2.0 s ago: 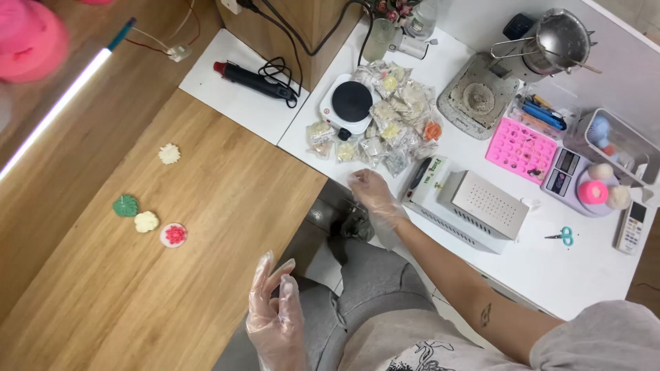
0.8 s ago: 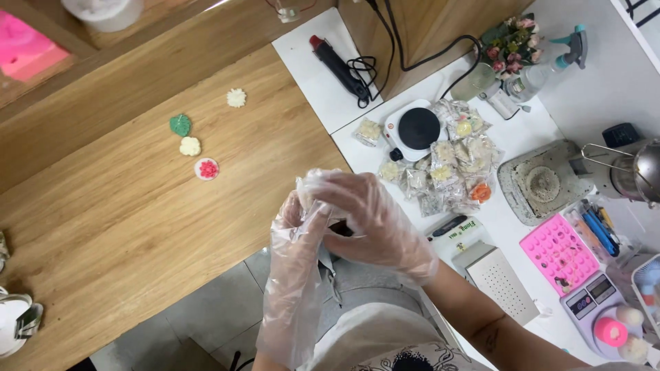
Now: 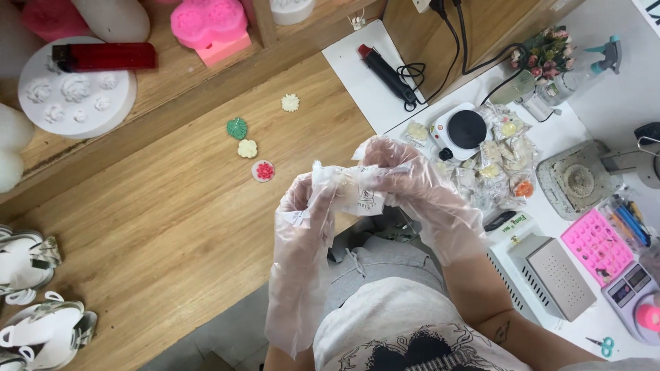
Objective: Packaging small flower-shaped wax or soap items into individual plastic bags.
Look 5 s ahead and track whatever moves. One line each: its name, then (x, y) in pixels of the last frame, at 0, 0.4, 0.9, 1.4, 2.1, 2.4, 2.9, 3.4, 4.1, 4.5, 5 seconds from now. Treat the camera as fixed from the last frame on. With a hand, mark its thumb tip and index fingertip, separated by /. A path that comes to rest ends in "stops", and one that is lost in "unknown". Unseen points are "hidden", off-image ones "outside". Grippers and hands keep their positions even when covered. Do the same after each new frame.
small printed plastic bag: (349, 190) (328, 188) (318, 155) (332, 151) (345, 156) (374, 161) (359, 175) (347, 161) (363, 147) (357, 171) (341, 158)
left hand: (325, 190)/(327, 180) (314, 200)/(300, 175) (290, 155)/(323, 140) (322, 160)/(313, 155) (344, 176)/(324, 157) (370, 206)/(362, 216) (349, 188)/(346, 164) (359, 185)/(338, 159) (363, 180)/(354, 154) (356, 188)/(341, 154) (347, 179)/(326, 157)
right hand: (373, 181)/(367, 158) (339, 170)/(354, 148) (324, 191)/(330, 161) (355, 131)/(361, 126) (371, 145)/(375, 134) (386, 136)/(394, 130) (375, 167)/(385, 133) (393, 178)/(408, 132) (385, 150)/(393, 125) (411, 126)/(407, 126) (364, 130)/(375, 126)

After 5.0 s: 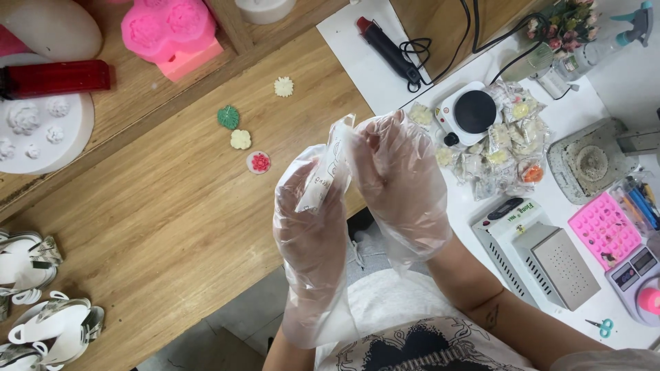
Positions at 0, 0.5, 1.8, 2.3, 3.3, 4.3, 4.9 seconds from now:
small printed plastic bag: (326, 170) (312, 170) (336, 170) (327, 162) (325, 186) (261, 243) (230, 254)
beige wax flower: hidden hidden (310, 173) (309, 171) (330, 199) (244, 243) (234, 239)
left hand: (333, 193)/(309, 168) (329, 188)/(302, 159) (277, 158)/(298, 121) (328, 177)/(283, 132) (315, 186)/(284, 155) (238, 241)/(237, 220) (201, 259)/(200, 237)
right hand: (351, 140)/(364, 135) (326, 170)/(341, 138) (364, 193)/(371, 188) (367, 188)/(353, 173) (339, 174)/(327, 170) (261, 241)/(257, 232) (250, 238)/(250, 230)

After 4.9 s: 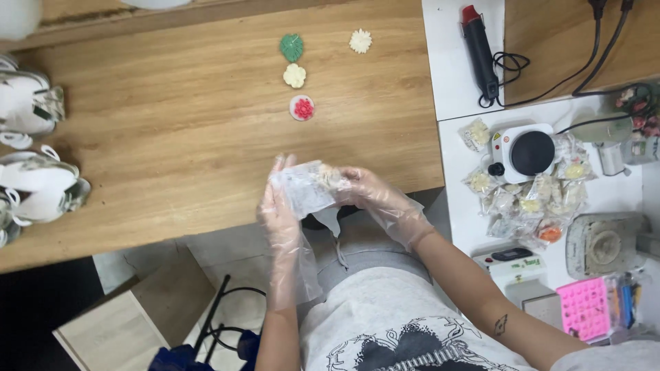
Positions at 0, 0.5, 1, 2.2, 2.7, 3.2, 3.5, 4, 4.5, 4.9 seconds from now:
small printed plastic bag: (304, 189) (218, 196) (229, 200) (262, 165) (287, 152) (290, 153) (293, 157) (276, 149) (250, 135) (288, 154)
beige wax flower: (329, 177) (345, 115) (330, 124) (325, 126) stops
left hand: (277, 181)/(281, 158) (187, 193)/(190, 173) (199, 196)/(202, 177) (252, 184)/(250, 174) (269, 174)/(267, 167) (266, 174)/(269, 169) (260, 164)/(263, 156) (270, 159)/(268, 158) (247, 156)/(245, 159) (283, 151)/(240, 105)
right hand: (336, 182)/(325, 174) (347, 121)/(340, 118) (330, 129)/(329, 131) (290, 175)/(287, 178) (283, 175)/(279, 164) (293, 184)/(284, 156) (300, 185)/(299, 179) (313, 167)/(314, 157) (339, 127)/(338, 124) (316, 148)/(326, 94)

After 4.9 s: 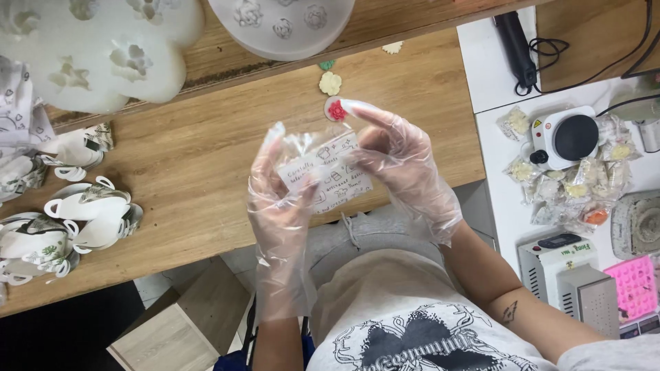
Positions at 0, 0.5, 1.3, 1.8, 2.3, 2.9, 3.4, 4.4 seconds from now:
small printed plastic bag: (325, 171) (341, 180) (334, 187) (337, 168) (338, 172) (334, 182) stops
small printed plastic bag: (515, 124) (515, 124) (515, 124) (515, 124) (515, 124) (474, 92) (376, 133) (309, 175)
pale yellow wax flower: (517, 123) (517, 123) (517, 123) (517, 123) (517, 123) (476, 85) (374, 128) (295, 161)
left hand: (319, 169)/(273, 128) (313, 188)/(310, 173) (314, 173)/(310, 175) (352, 191)/(343, 160) (360, 195)/(342, 162) (332, 171)/(310, 159) (357, 150)/(341, 118) (289, 170)/(284, 119)
right hand: (349, 161)/(353, 107) (359, 174)/(354, 142) (348, 171)/(350, 169) (364, 157)/(360, 147) (498, 156)/(526, 141) (487, 97)/(488, 102) (400, 143)/(405, 136) (342, 203)/(342, 182)

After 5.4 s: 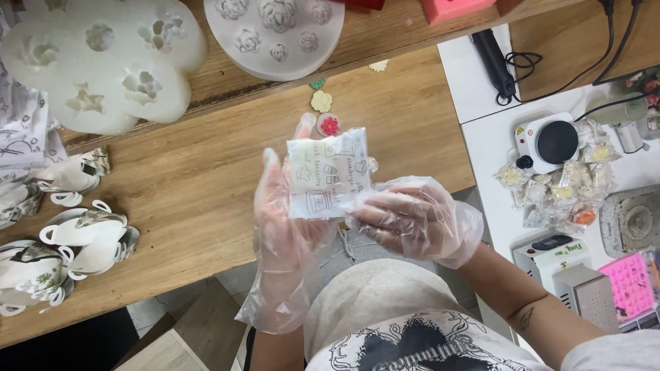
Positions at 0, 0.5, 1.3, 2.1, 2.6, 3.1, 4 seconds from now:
small printed plastic bag: (328, 173) (332, 187) (330, 204) (297, 171) (314, 162) (309, 184) (307, 196)
pale yellow wax flower: (305, 162) (314, 172) (312, 182) (273, 171) (305, 172) (296, 182) (306, 195)
left hand: (265, 150)/(312, 117) (329, 194)/(323, 154) (326, 190)/(331, 172) (289, 170)/(274, 153) (317, 175)/(302, 157) (296, 186)/(271, 151) (285, 205)/(255, 153)
right hand: (369, 227)/(361, 214) (372, 168)/(374, 126) (369, 194)/(368, 181) (345, 161)/(351, 160) (339, 184)/(333, 158) (339, 193)/(346, 177) (343, 193)/(321, 186)

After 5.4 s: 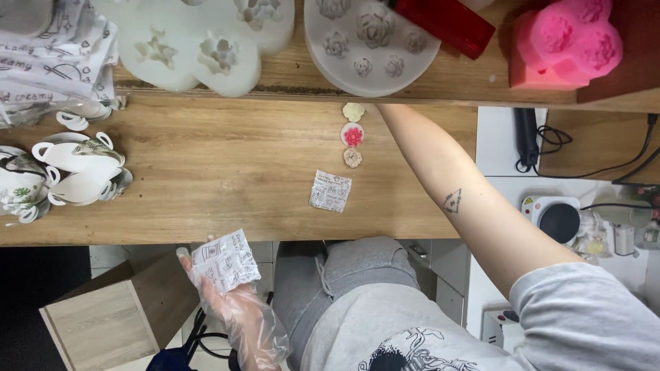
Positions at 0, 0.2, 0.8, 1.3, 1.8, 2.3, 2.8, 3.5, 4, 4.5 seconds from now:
beige wax flower: (353, 158) (353, 158) (353, 158) (353, 158) (353, 158) (353, 158) (353, 158) (353, 158) (353, 158) (360, 145)
small printed plastic bag: (227, 261) (227, 267) (247, 249) (238, 261) (240, 253) (241, 251) (244, 242) (241, 244) (246, 245) (261, 224)
cream round-petaled wax flower: (354, 111) (354, 111) (358, 119) (331, 112) stops
red wax flower on white disc: (353, 135) (353, 135) (353, 135) (354, 134) (355, 133) (363, 113) stops
left hand: (206, 279)/(181, 255) (203, 285)/(181, 263) (224, 264)/(204, 239) (216, 276)/(197, 252) (218, 264)/(199, 243) (220, 264)/(202, 238) (225, 254)/(206, 233) (219, 254)/(203, 229) (226, 256)/(210, 235) (240, 232)/(227, 208)
right hand: (339, 104)/(349, 111) (341, 108)/(350, 117) (345, 124)/(366, 138) (325, 114)/(338, 115) (349, 138)/(379, 113) (360, 121)/(376, 113) (365, 106)/(377, 98) (349, 85)/(361, 74) (359, 146)/(378, 115) (356, 153)/(371, 139)

